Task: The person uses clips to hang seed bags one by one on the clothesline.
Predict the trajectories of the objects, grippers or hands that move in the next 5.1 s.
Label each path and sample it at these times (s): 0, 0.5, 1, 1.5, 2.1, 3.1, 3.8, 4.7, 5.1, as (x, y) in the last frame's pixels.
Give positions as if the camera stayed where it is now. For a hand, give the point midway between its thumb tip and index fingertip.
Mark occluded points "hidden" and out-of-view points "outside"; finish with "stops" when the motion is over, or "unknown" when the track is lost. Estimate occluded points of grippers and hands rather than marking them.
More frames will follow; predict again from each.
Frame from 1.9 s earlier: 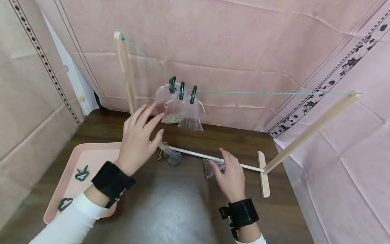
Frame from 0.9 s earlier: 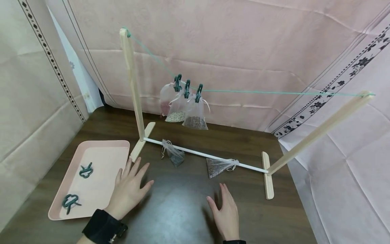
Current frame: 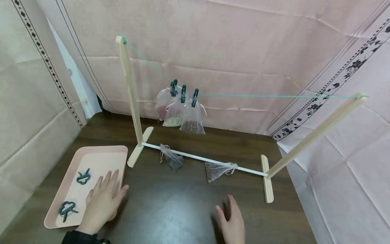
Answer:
dark green clip: (67, 209) (67, 209) (67, 209) (78, 203) (90, 196) (106, 185) (138, 180) (175, 181) (182, 183)
left hand: (120, 178) (94, 187) (92, 199) (88, 200) (86, 197) (106, 184) (141, 177) (177, 179) (183, 183)

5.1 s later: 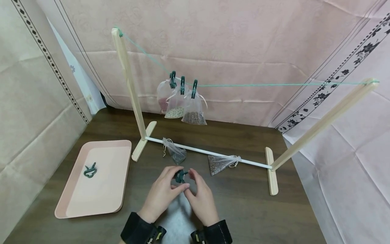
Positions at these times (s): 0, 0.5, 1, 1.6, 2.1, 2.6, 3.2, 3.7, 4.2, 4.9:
dark green clip: (180, 176) (183, 179) (182, 180) (186, 180) (188, 181) (188, 183) stops
left hand: (185, 176) (187, 178) (184, 178) (186, 181) (187, 183) (187, 185) (184, 184) (181, 184) stops
right hand: (186, 177) (184, 179) (181, 180) (186, 178) (188, 178) (188, 180) (186, 183) (190, 185) (193, 188) (194, 188)

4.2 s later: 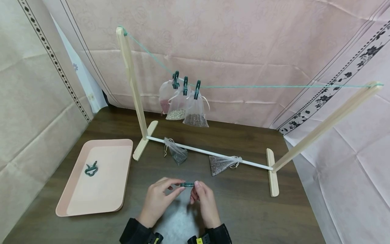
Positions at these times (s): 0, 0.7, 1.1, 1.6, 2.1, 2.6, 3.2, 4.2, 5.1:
dark green clip: (187, 184) (188, 185) (189, 185) (191, 184) (194, 184) (199, 185) (201, 187) (204, 188) (206, 187)
left hand: (183, 186) (182, 186) (183, 185) (185, 184) (186, 184) (177, 174) (167, 155) (167, 144) (169, 144)
right hand: (194, 188) (195, 188) (196, 188) (199, 188) (200, 188) (205, 189) (207, 191) (210, 193) (212, 192)

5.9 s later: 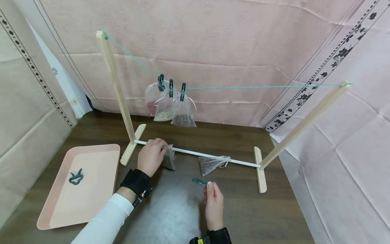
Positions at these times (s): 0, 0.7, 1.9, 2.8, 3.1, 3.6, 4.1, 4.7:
dark green clip: (199, 182) (204, 175) (211, 137) (212, 109) (212, 98) (210, 89) (205, 88) (198, 94)
mesh bag of dark seeds: (169, 158) (183, 165) (190, 147) (192, 131) (193, 122) (195, 118) (195, 116) (190, 119)
left hand: (166, 148) (180, 154) (193, 132) (198, 107) (198, 98) (201, 90) (198, 90) (193, 97)
right hand: (205, 186) (210, 180) (219, 142) (221, 115) (220, 104) (217, 93) (211, 90) (202, 95)

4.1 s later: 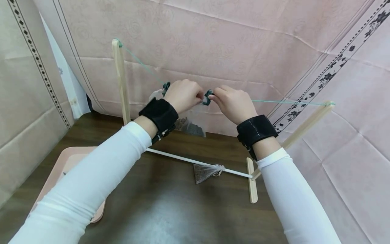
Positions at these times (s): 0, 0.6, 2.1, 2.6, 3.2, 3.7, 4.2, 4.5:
dark green clip: (208, 98) (202, 102) (198, 107) stops
left hand: (201, 99) (196, 105) (192, 108) (192, 109) (193, 117) (192, 137) (177, 152) (167, 159)
right hand: (213, 100) (205, 104) (199, 110) (206, 111) (199, 132) (200, 145) (202, 162) (202, 170)

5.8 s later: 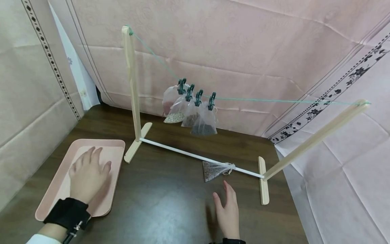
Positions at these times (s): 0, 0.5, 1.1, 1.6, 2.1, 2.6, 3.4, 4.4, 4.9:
dark green clip: hidden hidden hidden hidden hidden (112, 159) (153, 169) (184, 187) (185, 192)
left hand: (103, 155) (90, 157) (89, 170) (80, 172) (89, 168) (111, 159) (157, 169) (187, 190) (188, 194)
right hand: (218, 187) (221, 191) (224, 190) (222, 192) (223, 192) (220, 190) (211, 182) (195, 176) (191, 180)

